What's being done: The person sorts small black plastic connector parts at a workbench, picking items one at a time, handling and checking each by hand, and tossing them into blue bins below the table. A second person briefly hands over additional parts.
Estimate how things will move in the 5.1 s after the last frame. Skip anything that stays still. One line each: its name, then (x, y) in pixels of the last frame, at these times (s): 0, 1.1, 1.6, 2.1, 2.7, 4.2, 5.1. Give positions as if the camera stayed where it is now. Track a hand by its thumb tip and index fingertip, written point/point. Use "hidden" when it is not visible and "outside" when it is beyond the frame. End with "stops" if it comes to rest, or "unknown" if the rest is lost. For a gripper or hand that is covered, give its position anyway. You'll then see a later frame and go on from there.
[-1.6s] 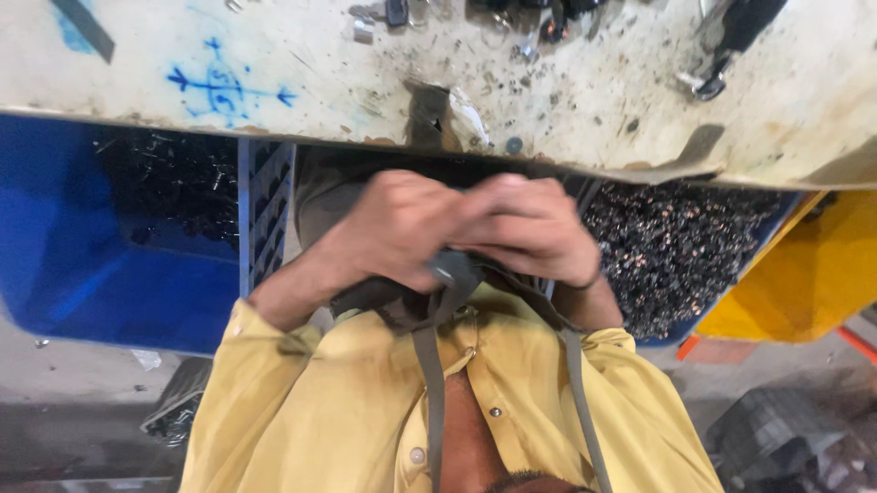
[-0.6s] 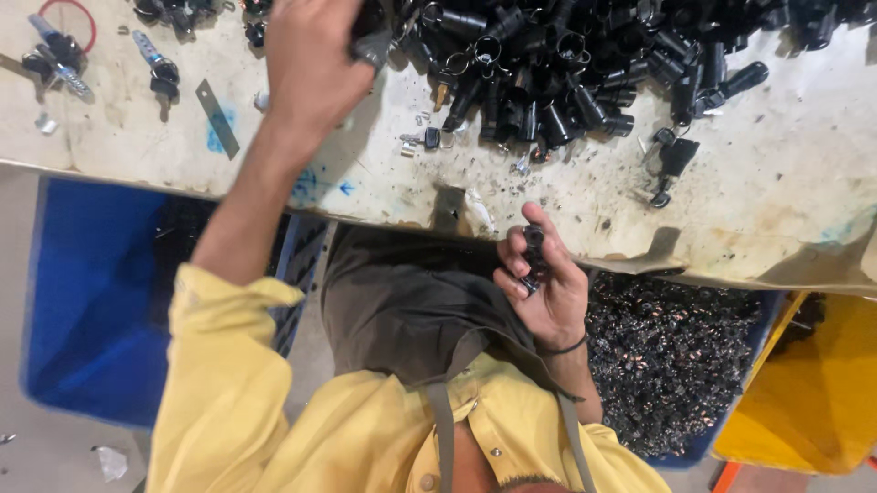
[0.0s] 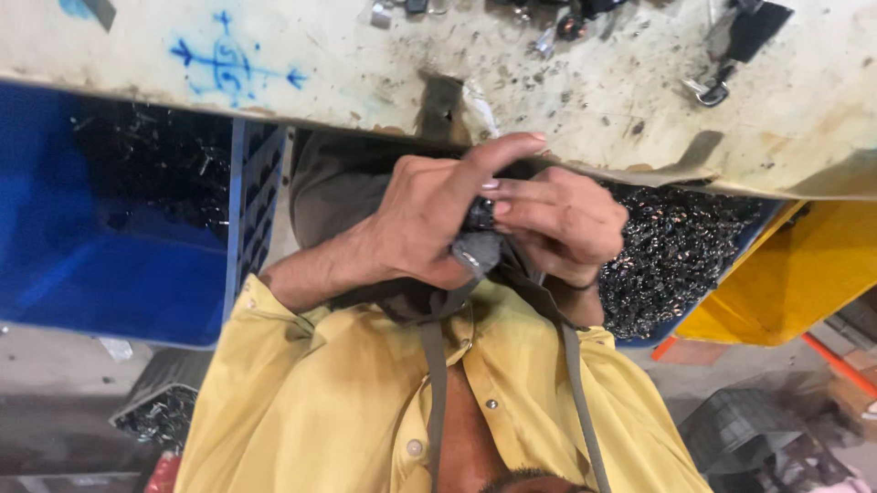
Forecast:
handful of small black inserts with copper contacts: (496, 214) (569, 160) (549, 163) (546, 175) (492, 221) (565, 195) (489, 224)
black lock barrel: (476, 216) (194, 160) hidden hidden hidden hidden hidden
left hand: (486, 236)/(519, 138) (234, 127)/(151, 78) outside unknown
right hand: (495, 216)/(506, 204) (610, 144)/(560, 123) (580, 153)/(553, 123) (570, 172)/(557, 146) (498, 224)/(508, 214) (592, 189)/(568, 174) (499, 228)/(512, 216)

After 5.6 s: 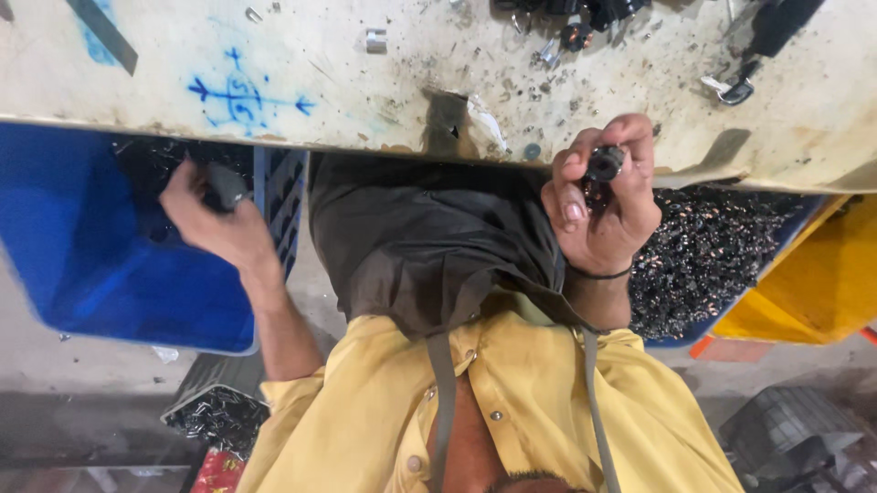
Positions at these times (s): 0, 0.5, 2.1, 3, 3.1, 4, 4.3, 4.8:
handful of small black inserts with copper contacts: (602, 173) (596, 221) (597, 197) (536, 216) (547, 222) hidden hidden hidden
black lock barrel: hidden hidden hidden (498, 237) (493, 232) (463, 245) (457, 246) (273, 201)
left hand: (234, 179)/(206, 158) (466, 87)/(441, 47) unknown
right hand: (633, 160)/(616, 148) (625, 208)/(608, 193) (629, 184)/(573, 183) (554, 224)/(562, 202) (541, 226)/(552, 208) (477, 262)/(486, 251) (468, 270)/(479, 259) (540, 201)/(534, 182)

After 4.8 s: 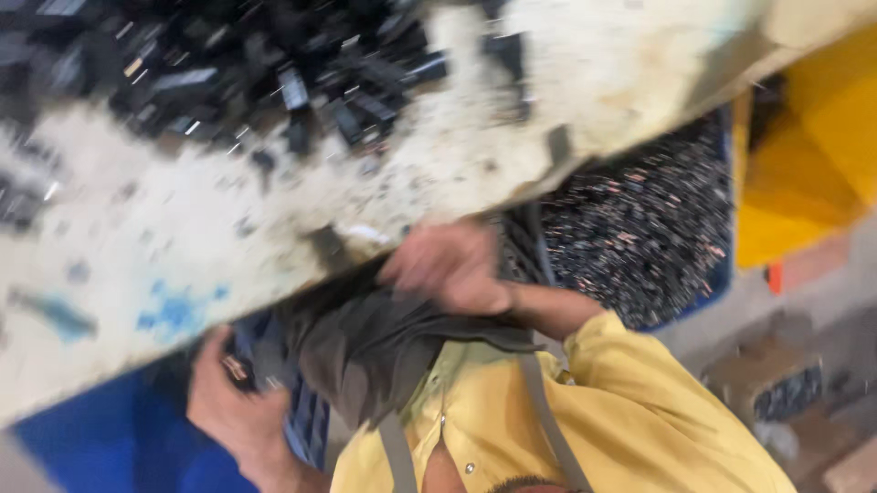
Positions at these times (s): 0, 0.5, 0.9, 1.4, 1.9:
black lock barrel: hidden hidden (236, 321) (406, 323) hidden
left hand: (279, 346)/(235, 333) (308, 157)/(273, 116) (255, 299)/(246, 289) (428, 339)/(400, 253) (405, 375)/(389, 268)
right hand: (409, 268)/(396, 257) (462, 229)/(421, 220) (461, 234)/(430, 217) (420, 322)/(408, 316) (406, 339)/(388, 335)

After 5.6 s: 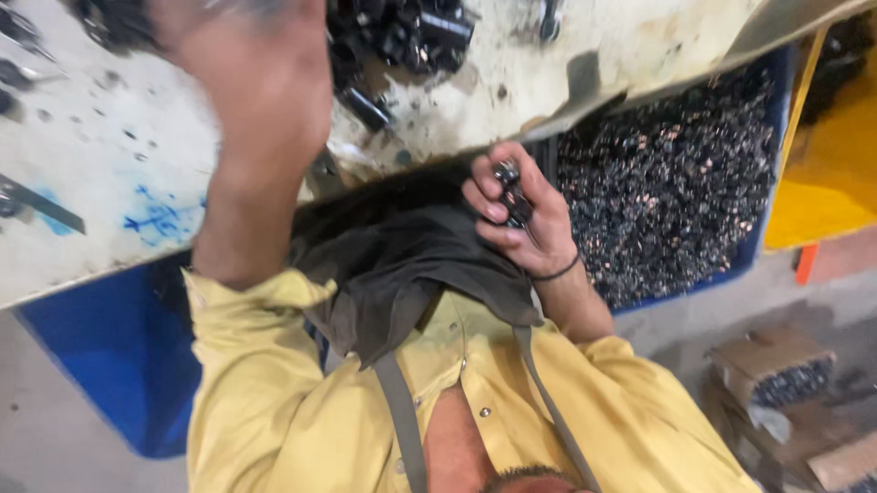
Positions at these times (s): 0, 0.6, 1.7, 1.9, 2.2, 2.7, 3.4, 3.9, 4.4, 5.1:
handful of small black inserts with copper contacts: (511, 192) hidden (449, 186) (456, 182) (457, 185) (418, 191) hidden hidden (438, 184) (452, 172)
black lock barrel: hidden hidden hidden (245, 157) (397, 230) hidden hidden hidden hidden hidden
black lock barrel: hidden hidden hidden hidden hidden hidden (378, 244) (332, 257) hidden hidden
left hand: (280, 6)/outside (447, 254)/(410, 166) unknown
right hand: (533, 170)/(504, 158) (444, 244)/(440, 227) (463, 174)/(427, 156) (471, 173)/(452, 161) (442, 203)/(448, 179) (425, 163)/(373, 140) (395, 257)/(399, 234) (407, 242)/(392, 219) (455, 163)/(413, 148) (474, 150)/(446, 151)

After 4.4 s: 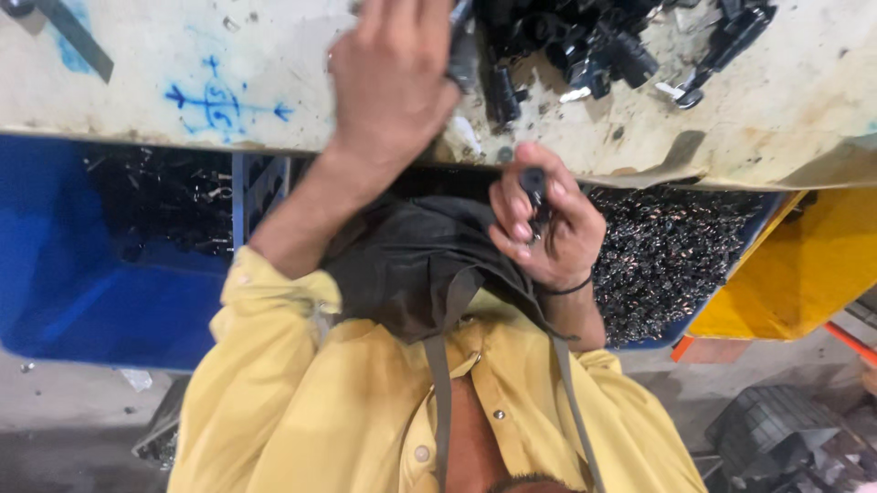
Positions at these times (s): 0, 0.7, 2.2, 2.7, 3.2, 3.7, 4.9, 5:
handful of small black inserts with copper contacts: (534, 200) (545, 192) (559, 192) (546, 228) (570, 204) (591, 183) (531, 226) (534, 225)
black lock barrel: (503, 96) (503, 96) (498, 86) (460, 208) hidden hidden hidden hidden
left hand: (430, 64)/outside (370, 169)/(334, 132) (473, 154)/(506, 111) (492, 226)/(503, 159) (467, 295)/(529, 190) (288, 198)/(245, 143) (467, 210)/(458, 178) (474, 221)/(471, 178)
right hand: (562, 188)/(526, 155) (579, 182)/(547, 169) (594, 178)/(557, 156) (569, 239)/(571, 214) (493, 272)/(492, 254) (638, 168)/(621, 143) (489, 207)/(498, 187) (493, 208)/(502, 182)

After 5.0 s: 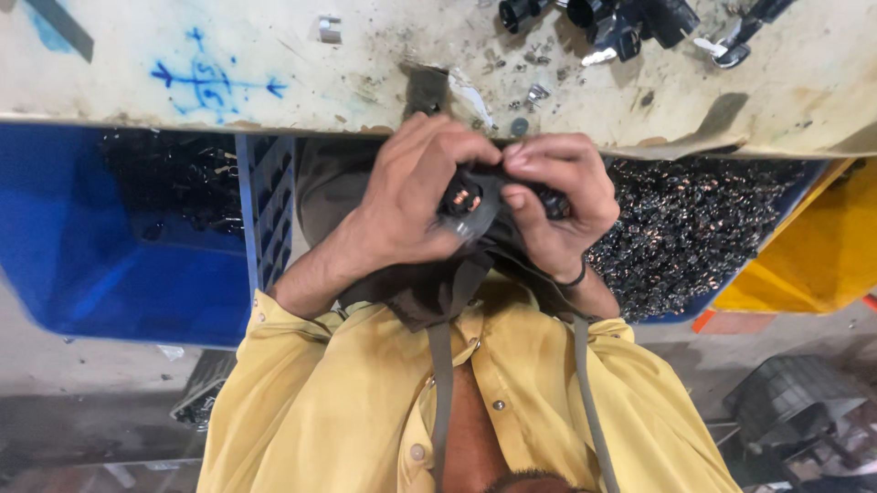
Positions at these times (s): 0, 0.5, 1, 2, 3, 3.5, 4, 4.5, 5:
handful of small black inserts with copper contacts: (551, 203) (527, 176) hidden hidden (497, 190) (533, 172) (544, 173) (529, 135) (514, 97)
black lock barrel: (463, 196) (492, 176) (493, 159) (503, 182) (436, 101) hidden hidden hidden hidden
black lock barrel: hidden hidden hidden hidden hidden hidden hidden (491, 206) outside
left hand: (486, 199)/(482, 153) (499, 197)/(491, 147) (446, 192)/(454, 151) (467, 217)/(464, 182) (388, 130)/(421, 94) unknown
right hand: (507, 186)/(517, 156) (524, 188)/(508, 149) (498, 167)/(505, 132) (511, 195)/(488, 172) (501, 144)/(466, 109) (555, 148)/(524, 114) (573, 158)/(558, 134) (517, 200)/(526, 189) (552, 70)/(520, 60)

